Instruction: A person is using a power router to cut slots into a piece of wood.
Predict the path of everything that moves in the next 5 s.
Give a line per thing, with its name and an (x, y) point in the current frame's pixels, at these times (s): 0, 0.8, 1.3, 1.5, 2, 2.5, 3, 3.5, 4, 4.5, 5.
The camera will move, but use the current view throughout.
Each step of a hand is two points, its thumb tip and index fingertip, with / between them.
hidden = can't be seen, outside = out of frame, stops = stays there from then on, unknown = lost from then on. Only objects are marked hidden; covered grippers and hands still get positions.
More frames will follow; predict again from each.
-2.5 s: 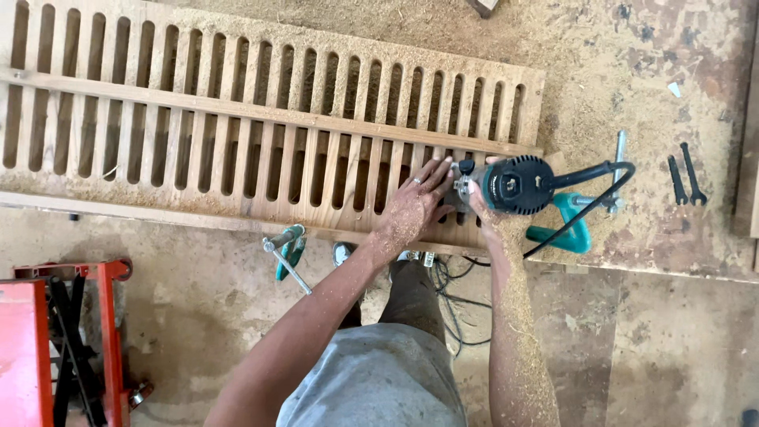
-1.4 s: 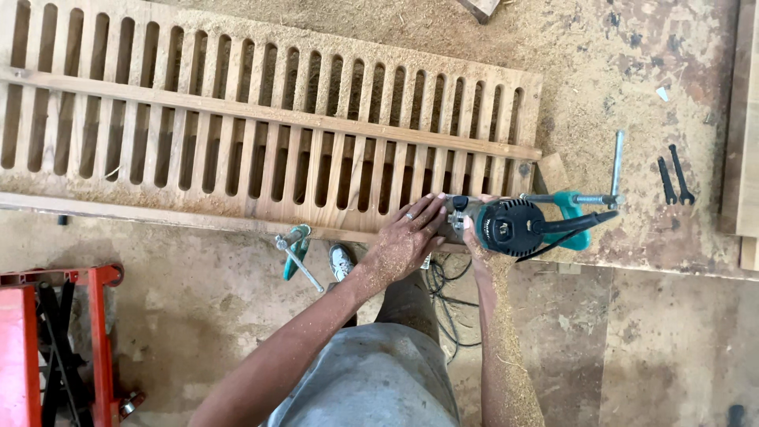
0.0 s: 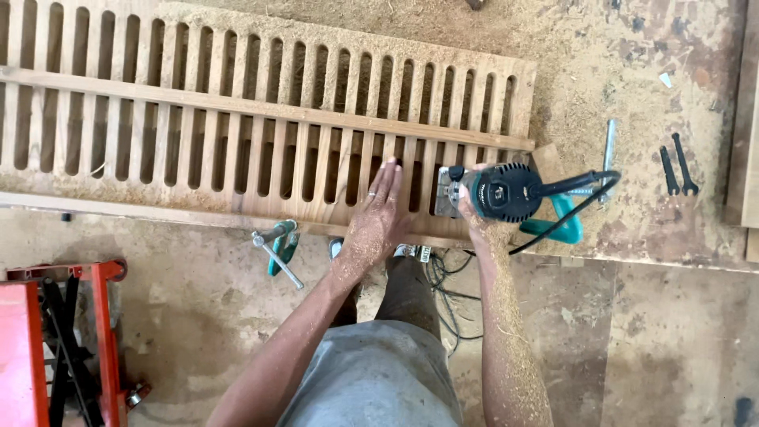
teal and black power router: (490, 192) (494, 194) (499, 151) (503, 138) (498, 123) (505, 127) (512, 131) (519, 145) (520, 163) (523, 184) (519, 193)
left hand: (413, 217)/(402, 167) (441, 230)/(448, 172) (448, 214)/(451, 165) (452, 204)/(453, 163) (465, 197)/(456, 170) (484, 200)/(471, 174) (481, 204)/(472, 170) (473, 211)/(472, 170) (466, 218)/(470, 171) stops
right hand: (503, 183)/(505, 165) (496, 172)/(486, 157) (473, 125)/(514, 124) (464, 120)/(517, 115) (456, 111)/(490, 111) (468, 113)/(511, 101) (470, 114)/(521, 106) (514, 133)/(512, 124) (559, 167)/(530, 144) (553, 186)/(531, 161) (534, 195)/(527, 166)

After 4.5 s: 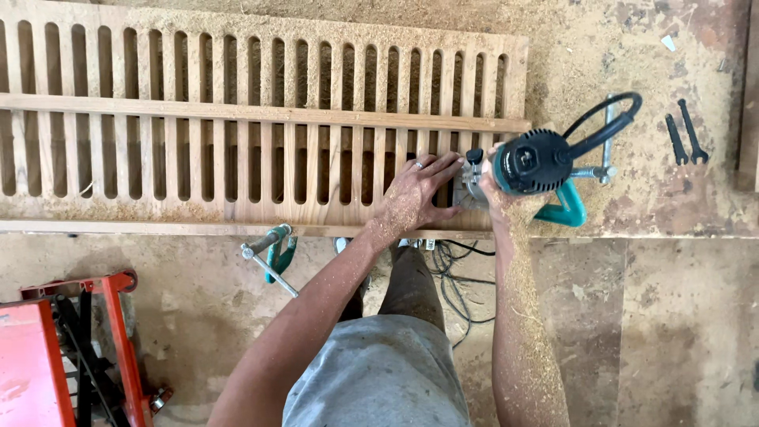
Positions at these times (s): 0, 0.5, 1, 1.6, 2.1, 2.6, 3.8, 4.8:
teal and black power router: (517, 168) (513, 179) (517, 165) (517, 154) (522, 154) (521, 161) (516, 202) (518, 200)
left hand: (457, 213)/(461, 162) (456, 211)/(460, 162) (452, 197)/(455, 157) (456, 188)/(455, 152) (460, 188)/(461, 153) (463, 195)/(460, 158) (452, 221)/(457, 197) (452, 249)/(458, 174)
right hand: (548, 168)/(524, 144) (529, 179)/(520, 149) (499, 165)/(514, 136) (475, 145)/(505, 122) (476, 158)/(498, 137) (477, 160)/(503, 141) (469, 199)/(501, 183) (470, 193)/(507, 177)

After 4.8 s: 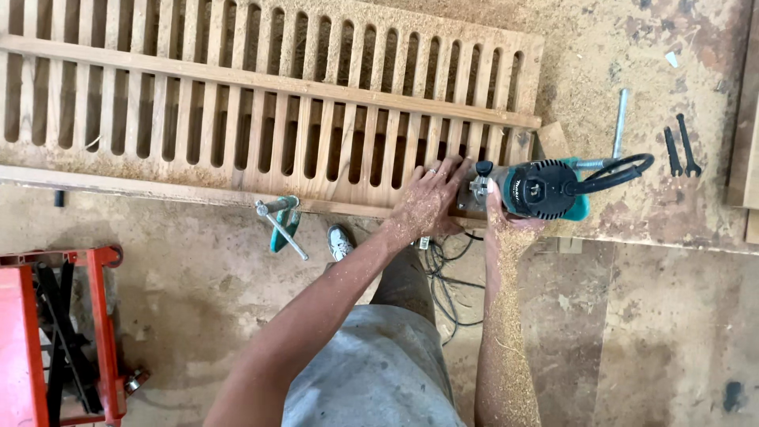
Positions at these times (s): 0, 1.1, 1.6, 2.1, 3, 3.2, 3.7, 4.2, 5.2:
teal and black power router: (527, 190) (518, 198) (527, 175) (527, 154) (518, 190) (518, 181) (524, 157) (533, 143) (528, 198)
left hand: (457, 235)/(470, 159) (457, 233)/(464, 165) (460, 232)/(464, 151) (468, 213)/(462, 153) (473, 131)/(501, 121) (447, 137)/(463, 115) (457, 169)/(469, 132) (462, 169)/(475, 136) (463, 211)/(467, 186)
right hand: (479, 182)/(516, 167) (469, 189)/(511, 175) (470, 165)/(510, 148) (470, 135)/(516, 122) (476, 179)/(490, 164) (475, 179)/(484, 166) (477, 146)/(512, 130) (487, 129)/(542, 97) (495, 194)/(540, 181)

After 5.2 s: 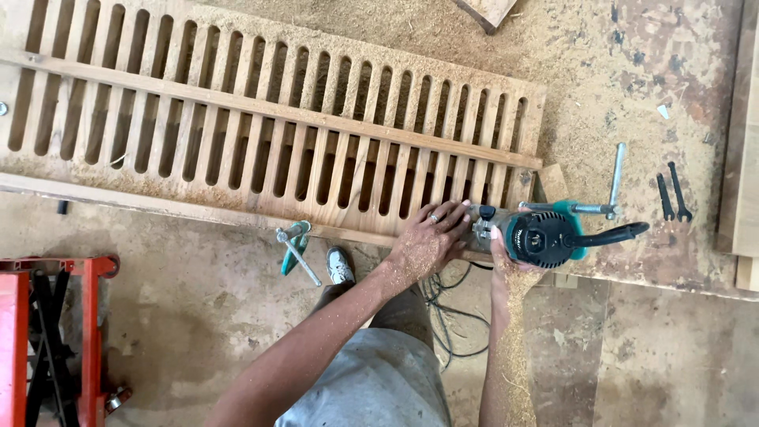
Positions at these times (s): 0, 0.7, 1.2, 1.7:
teal and black power router: (530, 236) (532, 186) (535, 187) (543, 208)
left hand: (467, 245)/(472, 220) (469, 213)/(472, 188) (475, 216)/(477, 189) (546, 229)/(538, 196)
right hand: (498, 230)/(541, 220) (498, 185)/(526, 176) (495, 179)/(537, 172) (511, 213)/(545, 206)

